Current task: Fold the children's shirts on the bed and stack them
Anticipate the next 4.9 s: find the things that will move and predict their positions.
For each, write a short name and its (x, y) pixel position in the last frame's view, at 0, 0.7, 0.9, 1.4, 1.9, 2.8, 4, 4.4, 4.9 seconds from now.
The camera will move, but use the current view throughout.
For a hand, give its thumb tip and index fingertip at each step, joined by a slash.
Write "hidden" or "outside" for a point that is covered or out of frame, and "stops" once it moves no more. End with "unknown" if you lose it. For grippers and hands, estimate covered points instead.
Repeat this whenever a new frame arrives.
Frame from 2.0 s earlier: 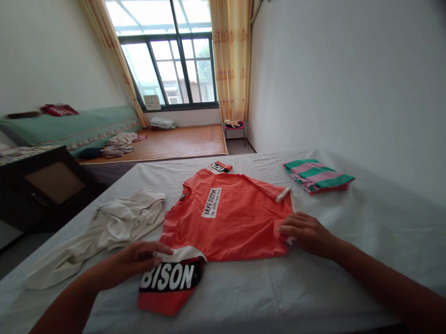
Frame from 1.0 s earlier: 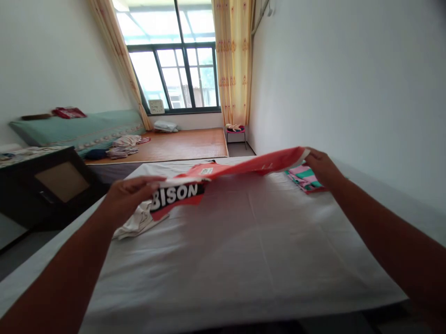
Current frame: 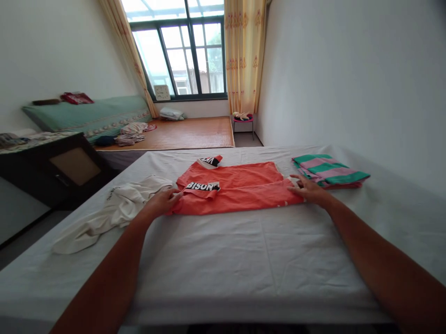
left hand: (183, 196)/(182, 194) (186, 194)/(189, 192) (204, 202)/(208, 194) (202, 201)/(203, 194) (217, 185)/(217, 192) (190, 202)/(193, 206) (214, 185)/(215, 177) (194, 175)/(192, 169) (192, 175)/(192, 170)
right hand: (288, 187)/(288, 178) (290, 189)/(287, 187) (279, 191)/(271, 185) (281, 193)/(278, 184) (243, 188)/(240, 180) (263, 177)/(261, 171) (261, 178)/(260, 172) (260, 178)/(260, 172) (248, 179)/(248, 174)

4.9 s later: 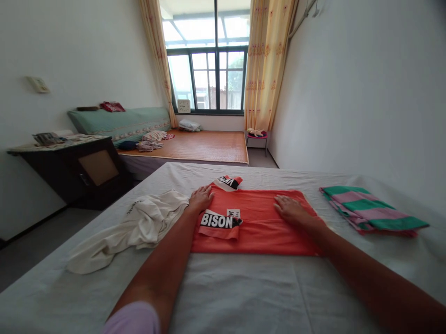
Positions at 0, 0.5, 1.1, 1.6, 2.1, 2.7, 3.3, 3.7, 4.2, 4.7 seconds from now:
red-orange printed T-shirt: (251, 221) (252, 219) (253, 219) (252, 220) (258, 221) (262, 220) (264, 227) (256, 228) (256, 226) (255, 225)
left hand: (213, 194)/(213, 187) (212, 193)/(212, 188) (212, 193)/(212, 187) (212, 189)/(212, 188) (230, 182)/(226, 182) (222, 183)/(222, 182) (220, 240)/(224, 238) (207, 200)/(207, 199) (206, 199)/(208, 195) (222, 227)/(228, 224)
right hand: (274, 206)/(272, 199) (286, 203)/(286, 195) (289, 203)/(290, 195) (290, 204)/(289, 196) (293, 200)/(293, 192) (305, 193)/(302, 193) (327, 222)/(311, 220) (306, 206)/(304, 199) (310, 208)/(313, 205) (301, 206)/(295, 205)

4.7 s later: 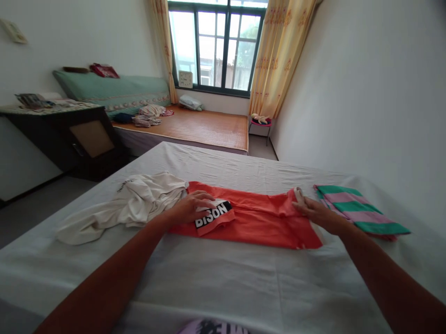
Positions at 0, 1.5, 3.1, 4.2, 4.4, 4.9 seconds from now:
red-orange printed T-shirt: (244, 216) (209, 213) hidden (379, 207) stops
white cartoon T-shirt: (129, 202) (129, 202) (144, 202) (237, 211) (236, 212) (249, 205)
left hand: (211, 215)/(217, 212) (196, 201)/(197, 194) (154, 205)/(152, 201) (197, 194)/(200, 192) (194, 227)/(202, 220) (181, 171)/(183, 168)
right hand: (292, 204)/(287, 201) (229, 207)/(226, 207) unknown

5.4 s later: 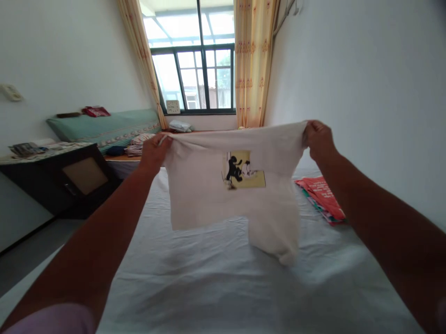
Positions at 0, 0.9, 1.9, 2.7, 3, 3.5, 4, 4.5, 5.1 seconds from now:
white cartoon T-shirt: (236, 181) (239, 224) (234, 222) (237, 218) (239, 216) (235, 200) (237, 206) (235, 204) (233, 203)
left hand: (173, 137)/(175, 139) (182, 172)/(181, 174) (201, 174)/(200, 172) (176, 241)/(179, 242) (186, 219)/(186, 219) (190, 204)/(188, 195) (187, 212)/(189, 208) (212, 219)/(215, 209) (194, 210)/(193, 202)

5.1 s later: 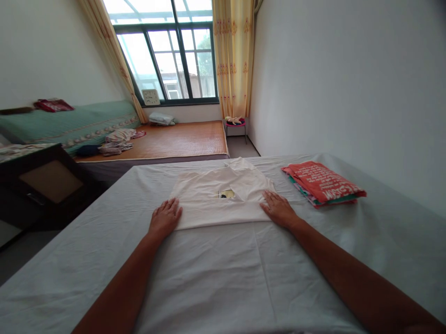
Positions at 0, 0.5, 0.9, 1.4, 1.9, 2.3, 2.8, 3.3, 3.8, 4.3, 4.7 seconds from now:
white cartoon T-shirt: (222, 198) (224, 198) (221, 200) (221, 201) (221, 200) (227, 203) (228, 201) (223, 202) (221, 202) (220, 200) (219, 206)
left hand: (180, 209)/(178, 201) (197, 190)/(200, 186) (182, 176)/(183, 172) (196, 178)/(196, 174) (199, 190)/(197, 183) (193, 192)/(187, 186) (190, 191)/(183, 186) (190, 190)/(184, 185) (181, 179)/(182, 176) (179, 175)/(181, 174) (173, 206)/(178, 202)
right hand: (262, 205)/(262, 194) (248, 192)/(247, 185) (251, 190)/(249, 183) (251, 190)/(248, 184) (231, 186)/(229, 182) (246, 176)/(246, 171) (244, 176)/(245, 171) (254, 178)/(254, 172) (245, 165)/(249, 162) (250, 158)/(254, 158) (265, 204)/(252, 197)

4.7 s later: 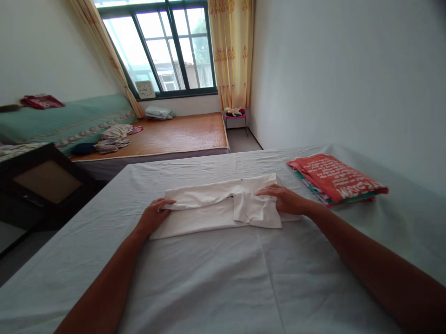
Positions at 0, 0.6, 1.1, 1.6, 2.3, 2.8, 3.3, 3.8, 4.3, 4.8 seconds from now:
white cartoon T-shirt: (220, 206) (218, 204) (219, 206) (227, 201) (270, 198) (262, 197) (260, 197) (261, 199) (259, 200) (257, 205)
left hand: (168, 209)/(175, 203) (165, 207)/(172, 204) (161, 203)/(162, 202) (174, 193)/(175, 182) (267, 187)/(267, 181) (237, 213)/(251, 209) (267, 218)/(256, 189) (249, 199)/(244, 199) (249, 201)/(242, 185) (240, 192)/(231, 178)
right hand: (271, 205)/(257, 197) (280, 212)/(272, 215) (270, 204)/(261, 199) (292, 181)/(285, 179) (294, 179)/(288, 178) (284, 193)/(279, 182) (268, 196)/(261, 180) (276, 191)/(274, 176) (273, 187)/(267, 184) (234, 178)/(233, 189)

